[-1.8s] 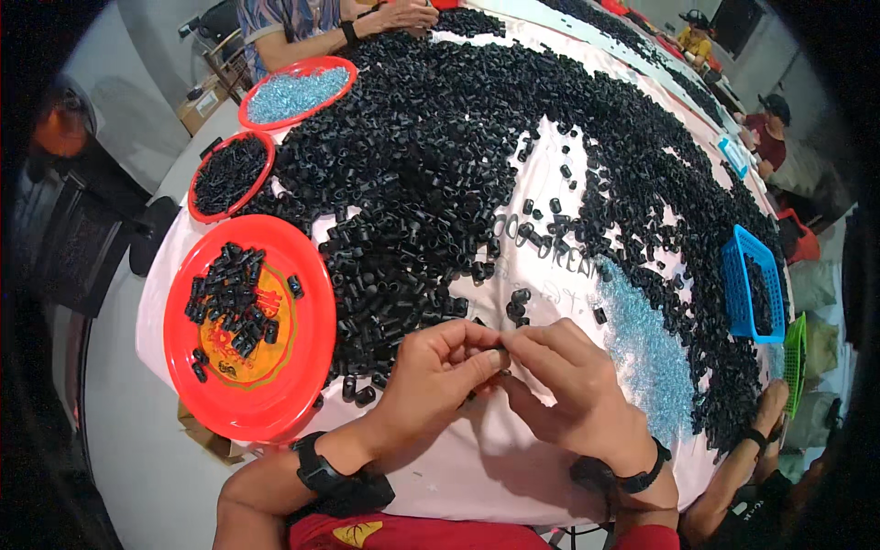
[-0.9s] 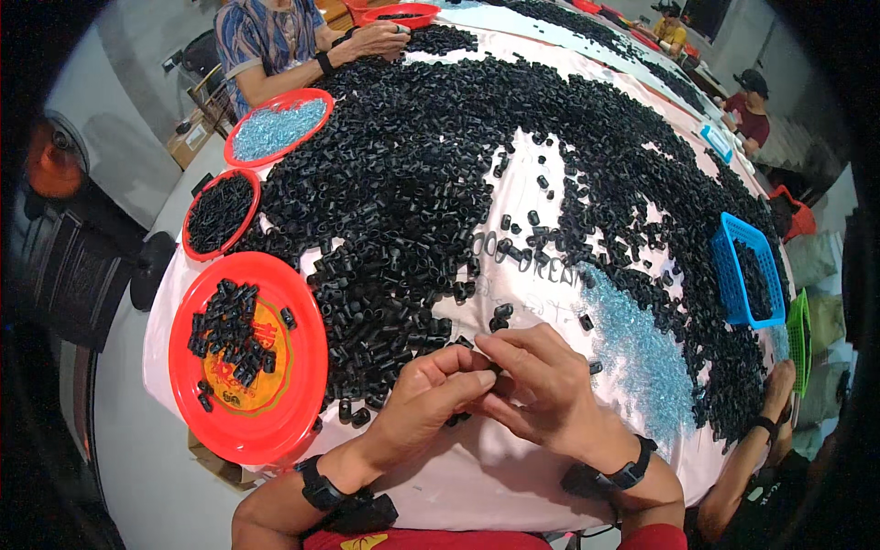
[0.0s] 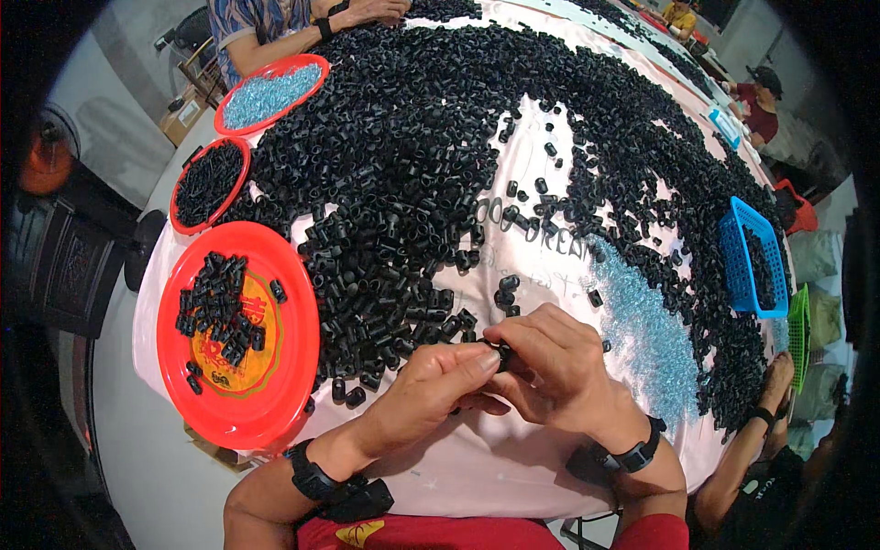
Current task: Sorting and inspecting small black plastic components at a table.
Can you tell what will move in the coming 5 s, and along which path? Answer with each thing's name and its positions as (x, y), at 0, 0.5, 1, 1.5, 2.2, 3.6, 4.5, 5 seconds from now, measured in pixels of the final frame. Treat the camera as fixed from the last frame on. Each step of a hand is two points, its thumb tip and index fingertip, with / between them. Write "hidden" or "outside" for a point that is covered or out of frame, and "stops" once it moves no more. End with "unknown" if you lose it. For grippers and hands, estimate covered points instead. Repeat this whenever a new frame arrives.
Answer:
small black plastic housing: (505, 357) (507, 362) (507, 361) (508, 351) (519, 334) (511, 341) (507, 353) hidden
left hand: (491, 352)/(526, 378) (499, 362)/(518, 389) (494, 353)/(522, 369) (494, 354)/(514, 370) (491, 349)/(507, 335) (490, 355)/(501, 335) (487, 366)/(488, 352) (487, 364)/(489, 357)
right hand: (493, 377)/(496, 334) (495, 380)/(492, 338) (494, 377)/(489, 328) (514, 356)/(492, 332) (522, 345)/(507, 313) (514, 349)/(510, 332) (514, 362)/(508, 346) (511, 364)/(503, 345)

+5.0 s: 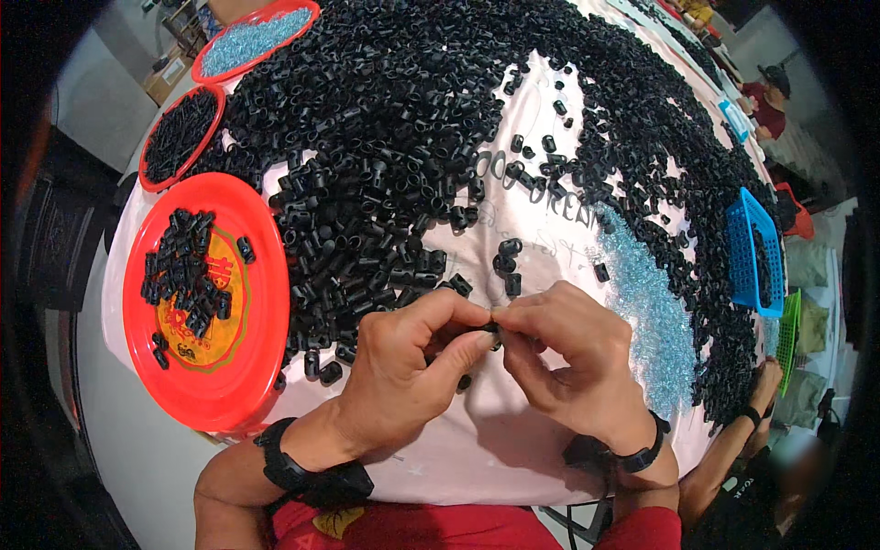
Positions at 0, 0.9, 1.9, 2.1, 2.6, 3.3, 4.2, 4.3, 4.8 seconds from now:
small black plastic insert: (488, 329) (491, 327) (498, 337) (500, 340) (489, 340) (476, 342) (472, 341) (473, 346) (460, 336)
small black plastic housing: hidden hidden hidden (504, 351) (494, 346) (484, 350) (478, 348) (477, 354) (467, 340)
left hand: (482, 338)/(484, 330) (492, 332)/(499, 326) (491, 343)/(517, 338) (495, 334)/(524, 338) (482, 345)/(509, 373) (467, 345)/(494, 370) (458, 337)/(488, 346) (457, 337)/(485, 345) (454, 339)/(478, 335)
right hand: (509, 340)/(504, 319) (487, 361)/(487, 300) (477, 374)/(472, 309) (485, 366)/(482, 307) (483, 366)/(485, 313) (475, 368)/(477, 315) (469, 361)/(473, 308) (472, 365)/(474, 307) (495, 346)/(477, 322)

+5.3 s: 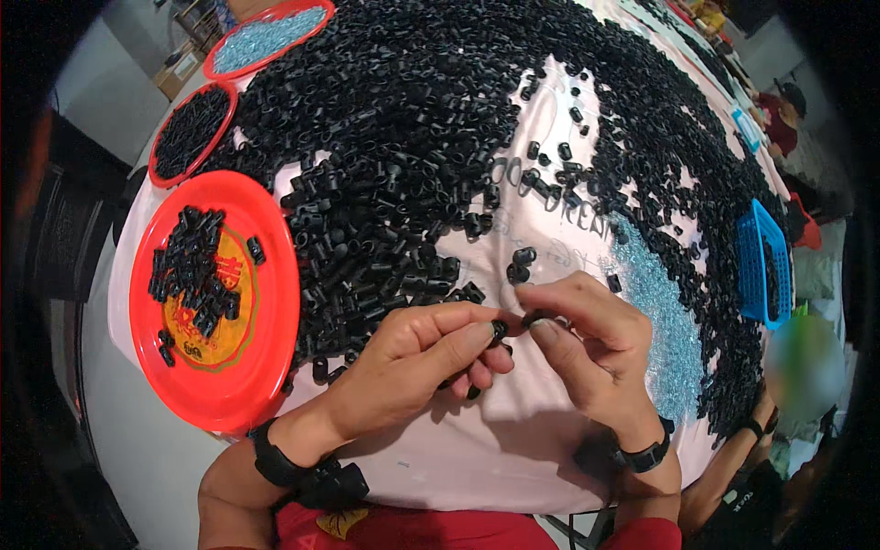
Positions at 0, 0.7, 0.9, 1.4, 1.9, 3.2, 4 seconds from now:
small black plastic insert: (498, 330) (496, 330) (494, 331) (502, 330) (501, 330) (509, 325) (520, 339)
small black plastic housing: (533, 319) (520, 325) (517, 329) (519, 327) (520, 327) hidden hidden
left hand: (485, 326)/(516, 323) (499, 349)/(506, 316) (499, 347)/(502, 316) (499, 344)/(508, 319) (498, 339)/(506, 322) (501, 335)/(509, 322) (512, 337)/(534, 339)
right hand: (533, 331)/(518, 295) (526, 334)/(522, 309) (523, 338)/(519, 314) (523, 338)/(520, 313) (526, 338)/(520, 317) (514, 354)/(514, 308) (500, 372)/(499, 311)

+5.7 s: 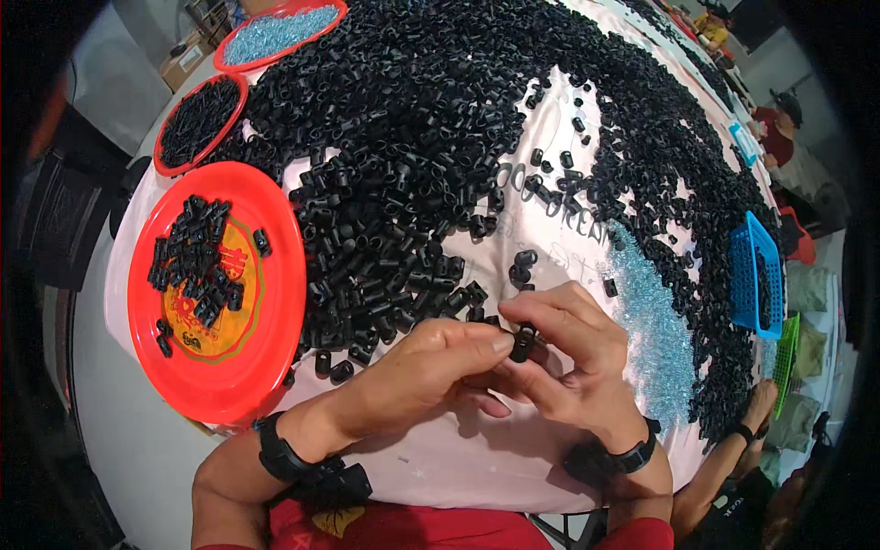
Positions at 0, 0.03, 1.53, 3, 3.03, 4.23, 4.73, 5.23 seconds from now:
small black plastic insert: (518, 342) (519, 343) (497, 339) (496, 317) (495, 319) (498, 339) (495, 324) (509, 331)
small black plastic housing: (525, 341) (526, 342) (505, 348) (525, 320) (526, 320) (514, 341) (517, 345) (521, 349)
left hand: (508, 338)/(535, 360) (509, 340)/(536, 362) (491, 341)/(510, 362) (489, 320)/(510, 299) (491, 322)/(510, 301) (494, 348)/(499, 339) (493, 326)/(502, 320) (503, 333)/(517, 330)
right hand: (502, 360)/(510, 308) (502, 361)/(510, 310) (488, 369)/(495, 318) (534, 332)/(531, 303) (534, 333)/(530, 306) (520, 358)/(520, 335) (506, 355)/(515, 311) (496, 362)/(512, 302)

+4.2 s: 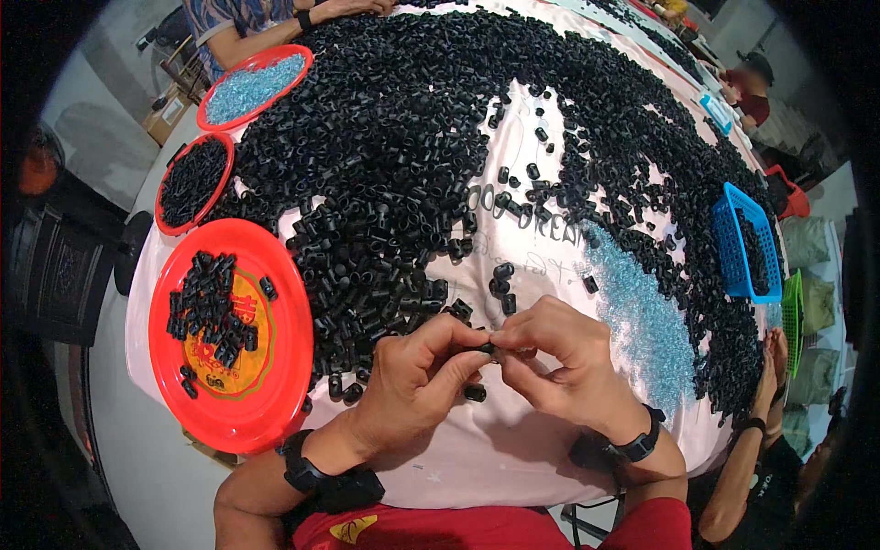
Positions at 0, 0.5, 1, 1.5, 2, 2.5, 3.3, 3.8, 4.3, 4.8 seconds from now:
small black plastic insert: (484, 348) (479, 335) (491, 340) (493, 345) (491, 348) (486, 347) hidden hidden hidden (455, 331)
small black plastic housing: (498, 348) (500, 351) (503, 354) (501, 348) (498, 350) (494, 347) hidden hidden hidden (521, 303)
left hand: (481, 356)/(486, 347) (476, 337)/(485, 330) (485, 342)/(500, 338) (486, 347)/(510, 354) (487, 351)/(508, 368) (481, 353)/(502, 353) (276, 490)/(332, 483) unknown
right hand: (506, 362)/(502, 342) (492, 361)/(490, 321) (484, 368)/(487, 314) (489, 367)/(488, 317) (489, 371)/(488, 324) (496, 360)/(478, 330) (534, 310)/(509, 282) (514, 325)/(494, 300) (513, 329)/(496, 307) (521, 310)/(512, 298)

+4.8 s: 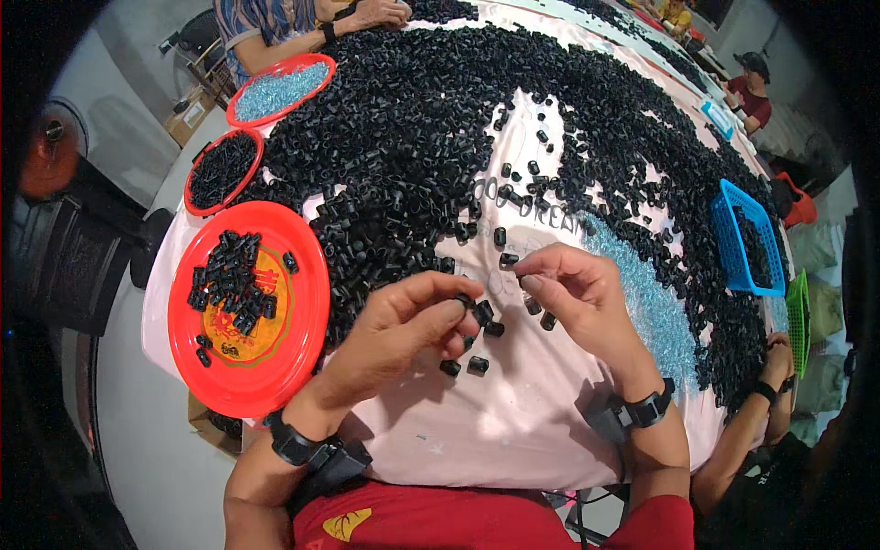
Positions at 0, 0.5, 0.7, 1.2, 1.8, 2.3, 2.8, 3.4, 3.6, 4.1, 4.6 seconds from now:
small black plastic insert: (463, 301) (501, 313) (496, 311) (500, 314) (474, 287) (477, 304) (479, 306) (479, 305) (478, 305) (489, 317) (497, 324)
small black plastic housing: (525, 282) (515, 301) (525, 292) (518, 300) (534, 299) hidden hidden hidden hidden hidden hidden
left hand: (458, 306)/(480, 292) (495, 317)/(513, 316) (494, 320)/(513, 307) (498, 322)/(506, 307) (466, 290)/(476, 281) (474, 310)/(482, 301) (471, 311)/(486, 300) (472, 310)/(484, 300) (472, 310)/(484, 301) (482, 322)/(496, 310) (488, 328)/(503, 317)
right hand: (525, 288)/(517, 278) (520, 304)/(510, 284) (523, 301)/(515, 280) (520, 307)/(513, 281) (539, 293)/(531, 279) (525, 329)/(507, 313) (524, 337)/(506, 326) (535, 323)/(520, 311) (534, 320)/(524, 306) (535, 320)/(524, 305) (524, 327)/(503, 304)

